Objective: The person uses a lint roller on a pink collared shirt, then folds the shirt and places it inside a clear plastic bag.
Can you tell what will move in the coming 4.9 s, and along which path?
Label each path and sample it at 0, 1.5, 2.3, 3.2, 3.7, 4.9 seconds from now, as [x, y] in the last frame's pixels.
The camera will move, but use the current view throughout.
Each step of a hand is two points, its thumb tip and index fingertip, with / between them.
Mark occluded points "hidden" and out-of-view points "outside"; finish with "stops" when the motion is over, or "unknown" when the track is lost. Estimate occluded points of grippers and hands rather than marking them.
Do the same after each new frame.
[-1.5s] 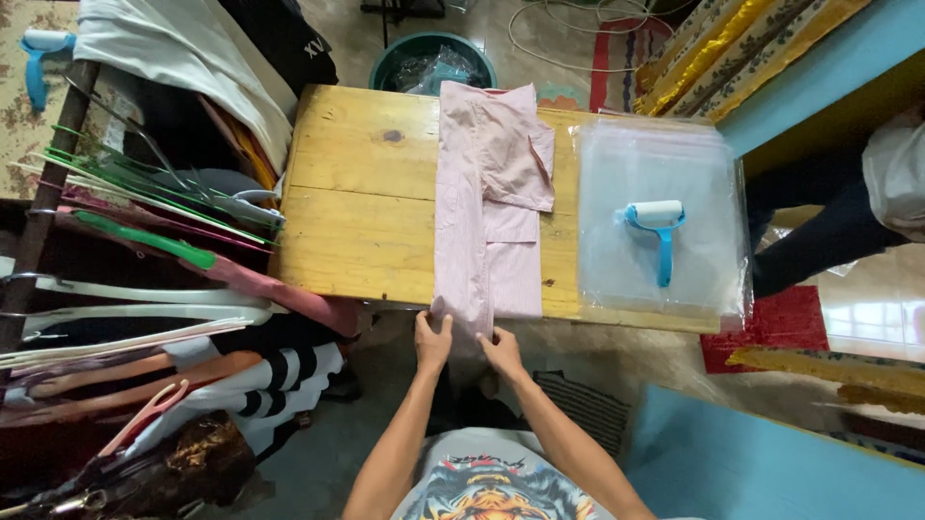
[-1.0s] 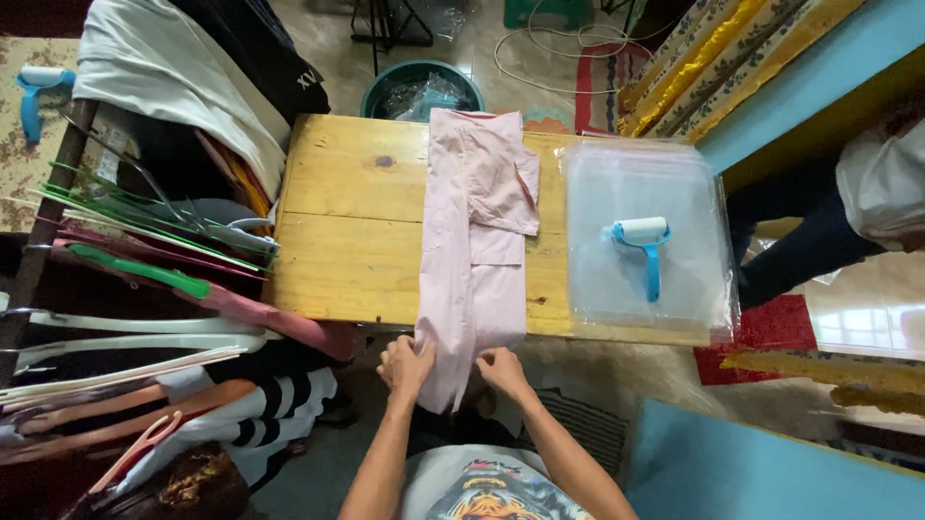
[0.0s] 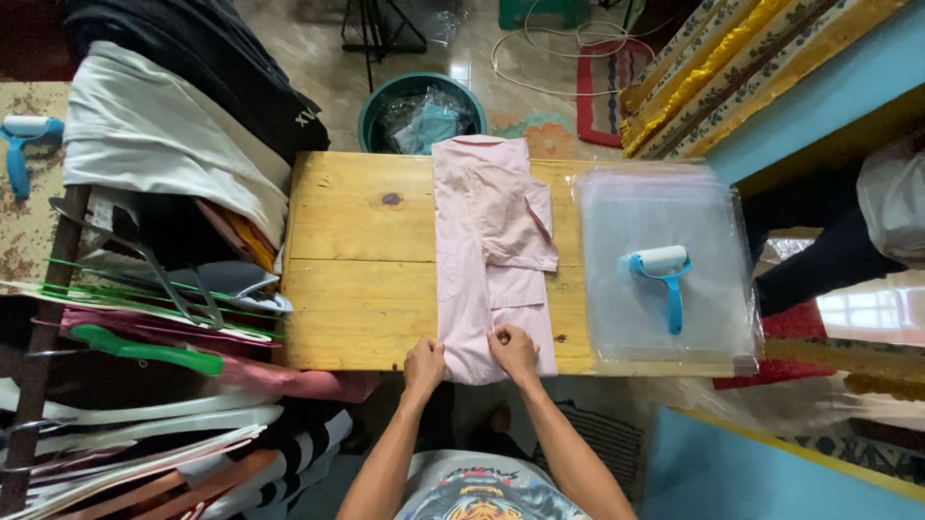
left hand: [443, 345]/[437, 353] [445, 287]/[431, 296] [430, 247]/[429, 270] [459, 267]/[450, 271] [463, 269]/[456, 271] [456, 227]/[453, 233]
right hand: [487, 335]/[492, 337] [527, 244]/[565, 234] [464, 291]/[460, 275] [513, 281]/[521, 268] [522, 279]/[538, 282] [477, 289]/[497, 298]

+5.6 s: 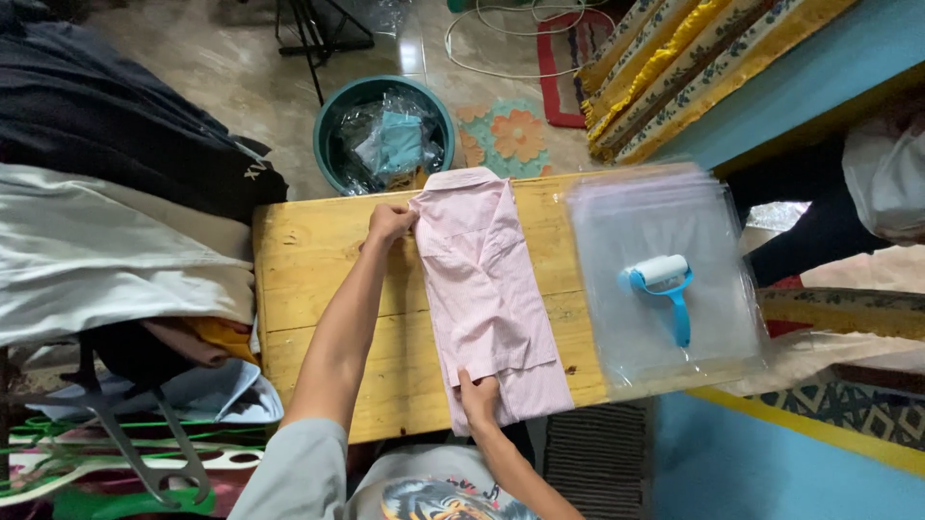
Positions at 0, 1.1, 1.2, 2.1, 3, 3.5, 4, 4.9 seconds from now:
left hand: [416, 216]/[415, 217] [477, 283]/[472, 254] [479, 285]/[473, 253] [433, 239]/[431, 204] [458, 266]/[451, 230] [443, 253]/[414, 228] [439, 241]/[410, 214] [481, 400]/[461, 373]
right hand: [458, 370]/[461, 378] [524, 345]/[532, 331] [524, 349]/[538, 334] [449, 379]/[452, 349] [473, 320]/[492, 290] [463, 391]/[490, 339] [462, 385]/[489, 331] [522, 398]/[537, 368]

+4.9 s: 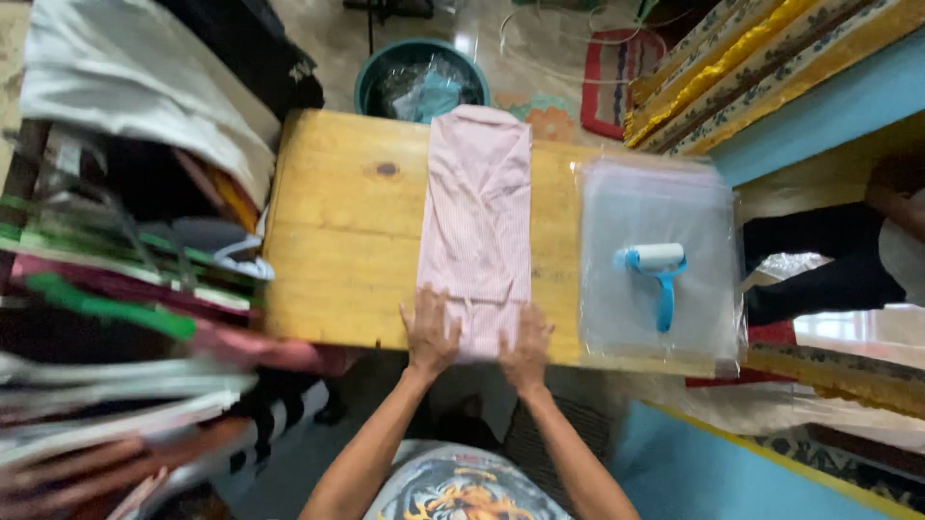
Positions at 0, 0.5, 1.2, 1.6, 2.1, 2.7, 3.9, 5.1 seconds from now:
blue-handled lint roller: [659, 272] [659, 272] [659, 272] [655, 267] [607, 239] [449, 270] [526, 180] [432, 208]
left hand: [460, 320]/[447, 290] [423, 389]/[401, 363] [417, 394]/[402, 378] [410, 348]/[411, 342] [470, 282]/[472, 266] [450, 270]/[437, 290] [528, 182]/[523, 192] [438, 213]/[440, 217]
right hand: [499, 330]/[520, 304] [513, 394]/[536, 376] [536, 403]/[538, 396] [656, 295]/[682, 277] [589, 261]/[600, 262] [488, 288]/[502, 257] [485, 308]/[496, 274] [466, 284]/[481, 251]

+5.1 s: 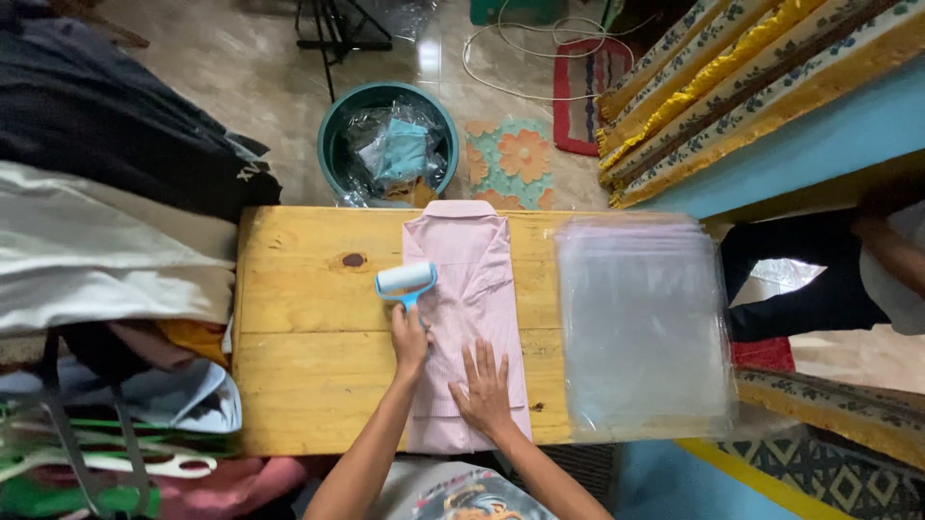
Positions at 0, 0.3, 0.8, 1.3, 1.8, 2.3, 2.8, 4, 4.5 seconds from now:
blue-handled lint roller: [408, 289] [408, 267] [445, 371] [407, 283] [399, 388] [489, 260] [521, 333] [579, 312] [427, 318]
left hand: [412, 305]/[415, 305] [418, 280]/[409, 275] [451, 394]/[445, 382] [414, 307]/[406, 294] [388, 403]/[382, 396] [493, 268]/[481, 267] [529, 361]/[523, 355] [545, 369]/[526, 338] [441, 329]/[424, 338]
right hand: [448, 381]/[461, 344] [452, 388]/[465, 351] [469, 417]/[484, 380] [461, 402]/[476, 364] [480, 401]/[493, 366] [474, 419]/[487, 380] [510, 390]/[523, 365] [567, 360]/[585, 346] [650, 347]/[651, 337]

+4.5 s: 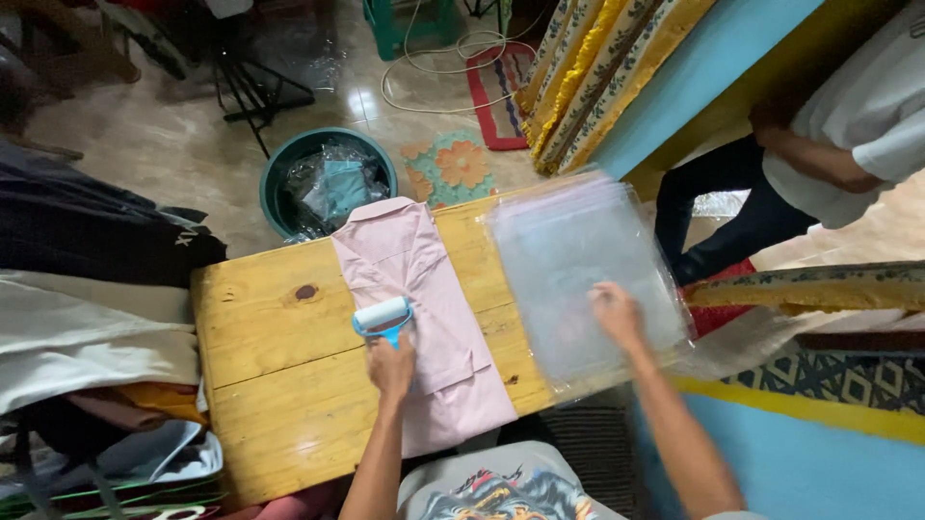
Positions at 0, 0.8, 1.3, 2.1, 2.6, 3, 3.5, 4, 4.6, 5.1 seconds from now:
pink collared shirt: [422, 325] [422, 325] [422, 325] [422, 325] [422, 325] [422, 325] [422, 325] [416, 368] [410, 322] [407, 298]
blue-handled lint roller: [386, 325] [394, 325] [394, 325] [381, 330] [275, 359] [268, 355] stops
left hand: [403, 333]/[392, 346] [542, 306]/[512, 305] [528, 304]/[511, 298] [409, 348]/[386, 352] [303, 374]/[289, 383] [344, 415]/[345, 419] [401, 471]/[386, 465] [422, 489]/[412, 486] [367, 361]/[383, 350] [386, 328]/[379, 332]
right hand: [595, 294]/[595, 286] [669, 229]/[659, 256] [640, 266]/[648, 262] [466, 335]/[467, 312] [426, 374]/[425, 341] [446, 375]/[455, 346] [498, 431]/[517, 408] [494, 475]/[498, 447] [479, 321]/[458, 321] [436, 299]/[445, 300]

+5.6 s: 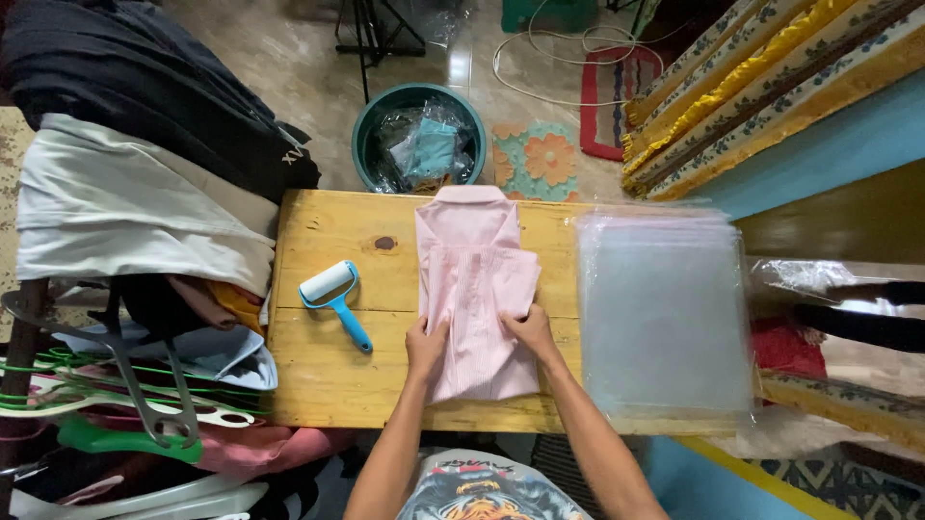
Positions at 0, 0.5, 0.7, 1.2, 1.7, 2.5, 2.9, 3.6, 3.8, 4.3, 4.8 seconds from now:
pink collared shirt: [477, 296] [483, 322] [483, 319] [486, 315] [484, 295] [480, 286] [481, 292] stops
left hand: [445, 321]/[435, 315] [460, 312]/[452, 314] [453, 293]/[453, 284] [448, 253]/[448, 244] [442, 213]/[439, 204] [443, 275]/[444, 257] [447, 275]/[432, 257] [446, 239]/[453, 221] [463, 226]/[464, 212] [457, 224]/[445, 212] [442, 222]/[436, 210]
right hand: [499, 317]/[513, 321] [521, 310]/[524, 302] [522, 306]/[522, 297] [531, 260]/[531, 241] [534, 228]/[535, 226] [485, 266]/[497, 255] [489, 264]/[493, 261] [491, 265]/[497, 260] [493, 267]/[496, 263] [490, 279]/[496, 258] [490, 279]/[493, 266]

